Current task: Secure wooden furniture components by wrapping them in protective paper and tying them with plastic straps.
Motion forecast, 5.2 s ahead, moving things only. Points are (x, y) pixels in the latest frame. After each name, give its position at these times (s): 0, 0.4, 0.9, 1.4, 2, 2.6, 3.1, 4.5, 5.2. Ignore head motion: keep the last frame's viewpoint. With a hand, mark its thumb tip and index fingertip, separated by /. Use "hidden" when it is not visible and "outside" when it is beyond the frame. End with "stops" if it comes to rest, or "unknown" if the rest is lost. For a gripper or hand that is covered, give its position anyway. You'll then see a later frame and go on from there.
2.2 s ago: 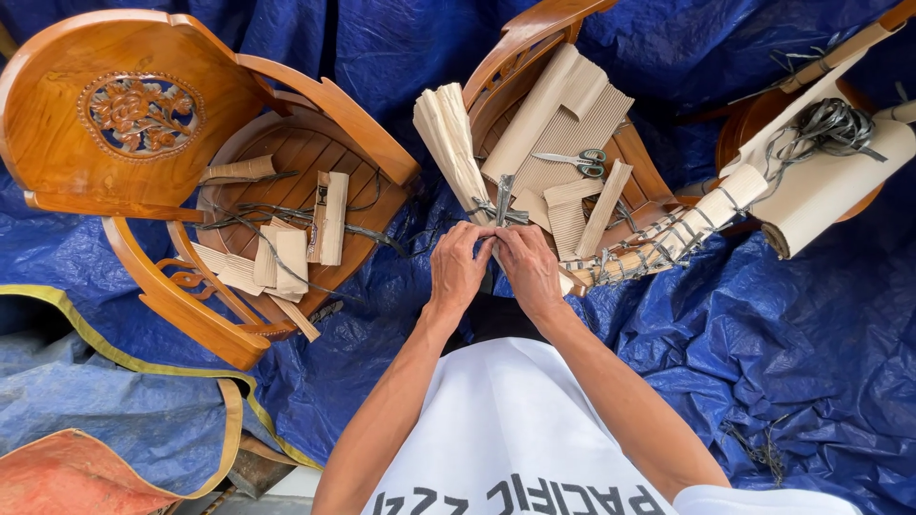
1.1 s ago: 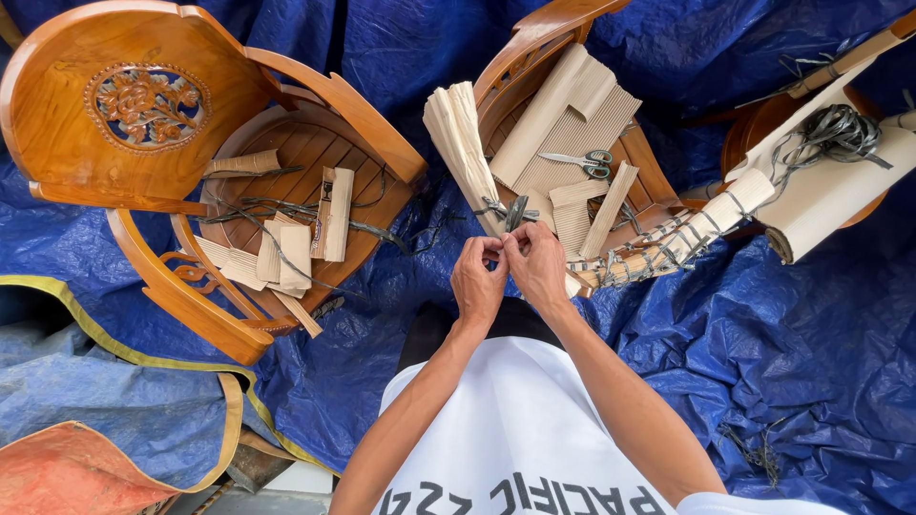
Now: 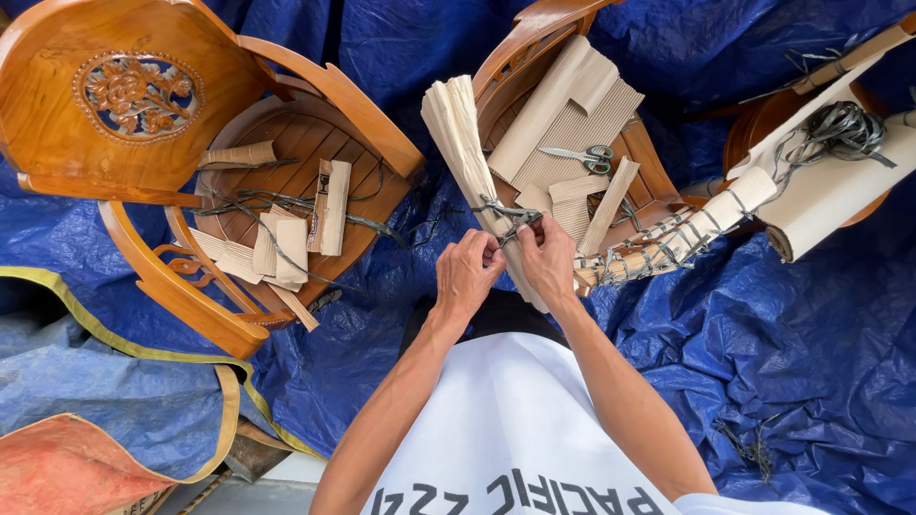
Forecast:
grey plastic strap: (512, 222) (510, 219) (440, 194) stops
thin grey plastic strap: (272, 243) (272, 243) (272, 243) (272, 243) (238, 226) (205, 250) (166, 208) (189, 216) (189, 216)
grey plastic strap: hidden hidden hidden hidden hidden hidden (403, 223) (430, 191) (471, 208)
left hand: (501, 253)/(494, 251) (498, 255)/(492, 251) (402, 289)/(394, 277) (323, 257)/(311, 258) (238, 239)/(246, 231) (153, 257)/(149, 246) (180, 224)/(170, 211) (241, 171)/(263, 174) (420, 205)/(430, 210)
right hand: (521, 226)/(527, 231) (533, 222)/(535, 230) (412, 280)/(415, 275) (358, 281)/(361, 276) (352, 298)/(354, 295) (321, 265)/(319, 262) (410, 213)/(417, 205) (716, 243)/(706, 246) (475, 178)/(473, 190)

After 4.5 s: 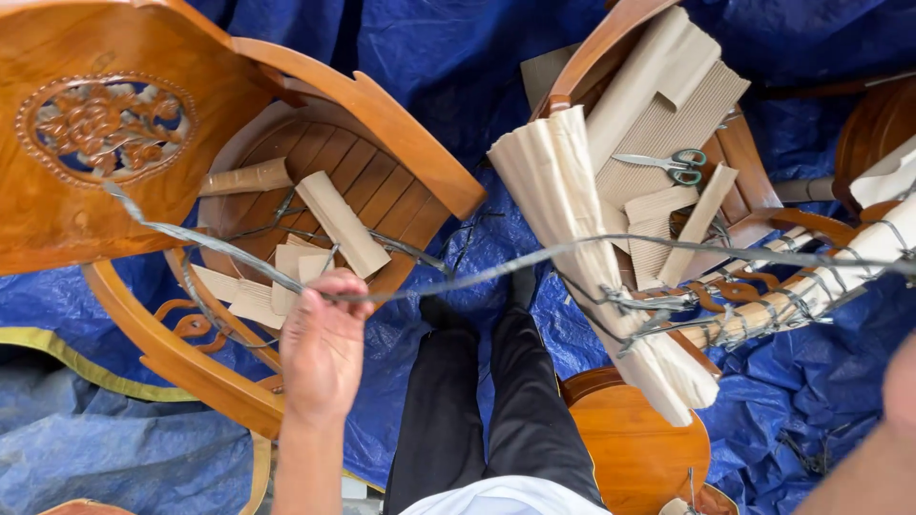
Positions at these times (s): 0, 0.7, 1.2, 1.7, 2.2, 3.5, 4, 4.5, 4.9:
grey plastic strap: (537, 257) (540, 236) (537, 216) (535, 200) (536, 201) (531, 258) (551, 262) (464, 275) (522, 277)
left hand: (305, 293)/(336, 291) (479, 238)/(490, 240) (482, 221)/(494, 215) (478, 222)/(489, 215) (428, 257)/(441, 248) (443, 260)/(454, 251) (467, 235)/(478, 227) (469, 268)/(483, 256) (444, 292)/(468, 277)
right hand: (896, 292)/(883, 296) (542, 197)/(539, 211) (529, 201)/(529, 211) (523, 214)/(523, 220) (511, 216)/(510, 217) (498, 201)/(499, 214) (534, 203)/(530, 206) (571, 295)/(554, 249) (591, 301)/(578, 271)

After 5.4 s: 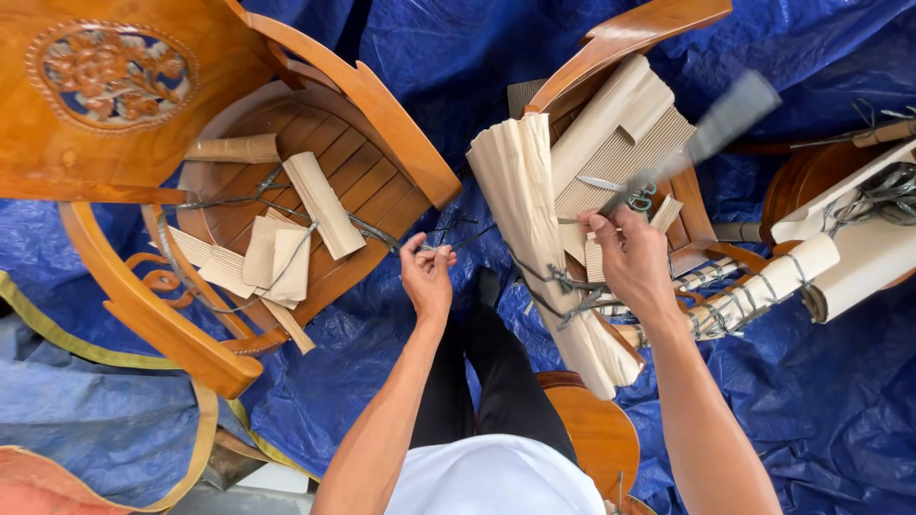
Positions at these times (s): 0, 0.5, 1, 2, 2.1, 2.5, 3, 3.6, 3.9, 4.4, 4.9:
grey plastic strap: (572, 220) (574, 212) (568, 216) (601, 165) (601, 167) (597, 186) (570, 223) (577, 231) (561, 227) (559, 233) (563, 235)
left hand: (445, 247)/(424, 235) (468, 219)/(466, 220) (545, 233)/(534, 234) (469, 231)/(467, 232) (460, 223)/(459, 225) (511, 190)/(511, 193) (577, 236)/(572, 231) (595, 237)/(589, 232) (569, 235)/(567, 221) (559, 234)/(560, 228) (553, 232)/(542, 243)
right hand: (592, 216)/(586, 219) (591, 204)/(581, 205) (586, 203)/(568, 205) (661, 88)/(637, 95) (643, 113)/(621, 117) (615, 139)/(598, 143) (568, 223)/(570, 216) (570, 234)/(564, 238) (562, 226)/(559, 238) (565, 229)/(555, 235) (573, 247)/(573, 238)

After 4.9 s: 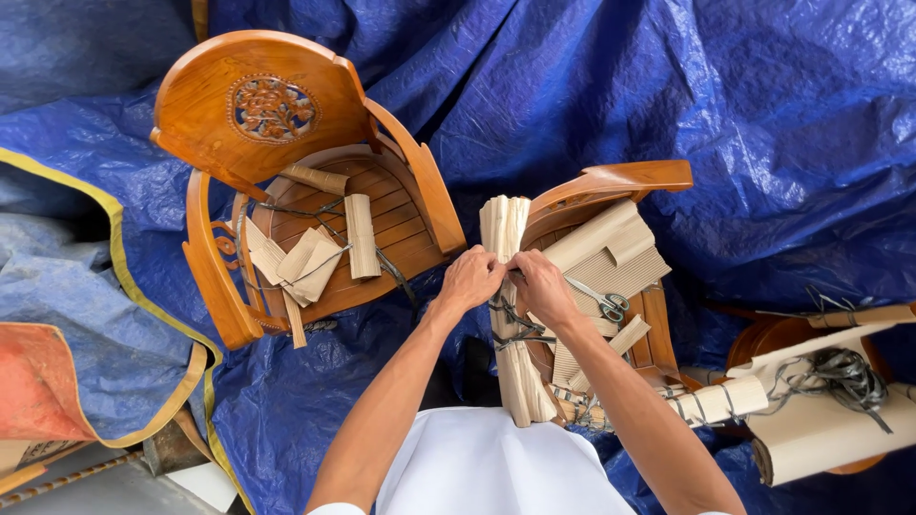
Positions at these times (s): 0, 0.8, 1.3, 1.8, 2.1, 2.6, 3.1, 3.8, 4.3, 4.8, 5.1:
left hand: (501, 265)/(493, 275) (498, 262)/(502, 267) (483, 262)/(487, 265) (492, 261)/(493, 259) (491, 257)/(497, 252) (480, 253)/(489, 267) (469, 259)/(477, 270) (469, 262)/(478, 273) (473, 264)/(480, 275) (496, 269)/(500, 277) (515, 263)/(512, 260)
right hand: (509, 277)/(511, 270) (505, 272)/(508, 267) (517, 268)/(521, 271) (520, 270)/(514, 264) (526, 267)/(515, 261) (538, 264)/(523, 271) (543, 280)/(528, 285) (518, 273)/(520, 279) (514, 272)/(513, 274) (507, 265)/(509, 267) (507, 272)/(508, 268)

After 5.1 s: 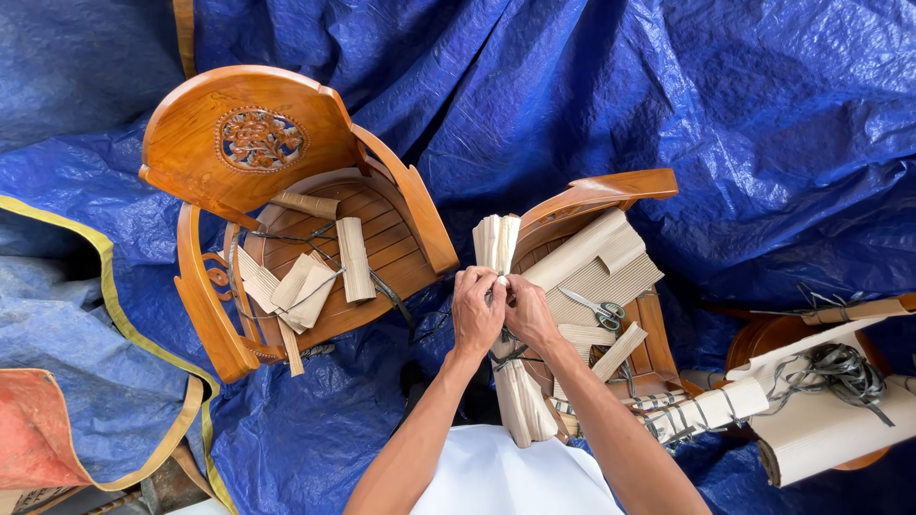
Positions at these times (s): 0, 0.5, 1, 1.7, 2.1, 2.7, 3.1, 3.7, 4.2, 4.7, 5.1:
left hand: (502, 281)/(499, 279) (490, 289)/(490, 276) (492, 293)/(492, 283) (493, 293)/(492, 286) (493, 293)/(492, 287) (493, 301)/(486, 293) (494, 298)/(486, 296) (497, 292)/(486, 294) (494, 299)/(487, 294) (493, 301)/(484, 299) (489, 304)/(481, 297)
right hand: (495, 290)/(496, 286) (497, 283)/(497, 287) (496, 283)/(505, 283) (498, 294)/(498, 287) (500, 294)/(503, 291) (499, 291)/(500, 296) (497, 287)/(498, 295) (495, 279)/(497, 287) (498, 278)/(498, 283) (512, 271)/(514, 281) (519, 276)/(525, 276)

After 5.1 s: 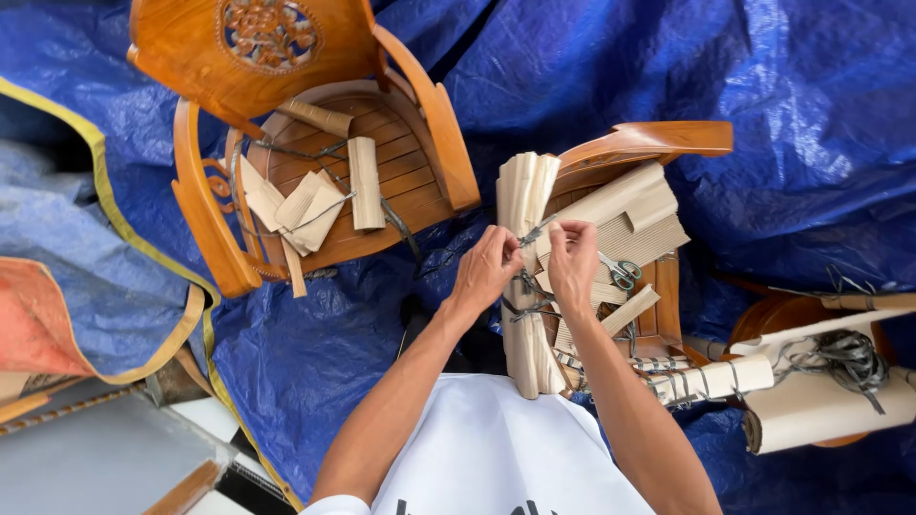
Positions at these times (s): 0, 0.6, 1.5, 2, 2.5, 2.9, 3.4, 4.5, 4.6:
grey plastic strap: (395, 220) (395, 220) (380, 181) (353, 188) (474, 201) (538, 208) (527, 222) (520, 254) (522, 254)
left hand: (518, 254)/(509, 246) (391, 289)/(385, 279) (353, 260)/(362, 262) (339, 135)/(354, 140) (449, 222)/(459, 229) (494, 214)/(499, 219) (477, 218)/(483, 224) (443, 238)/(453, 243) (453, 234)/(463, 239)
right hand: (553, 227)/(559, 228) (416, 269)/(418, 271) (380, 195)/(381, 189) (387, 237)/(384, 243) unknown

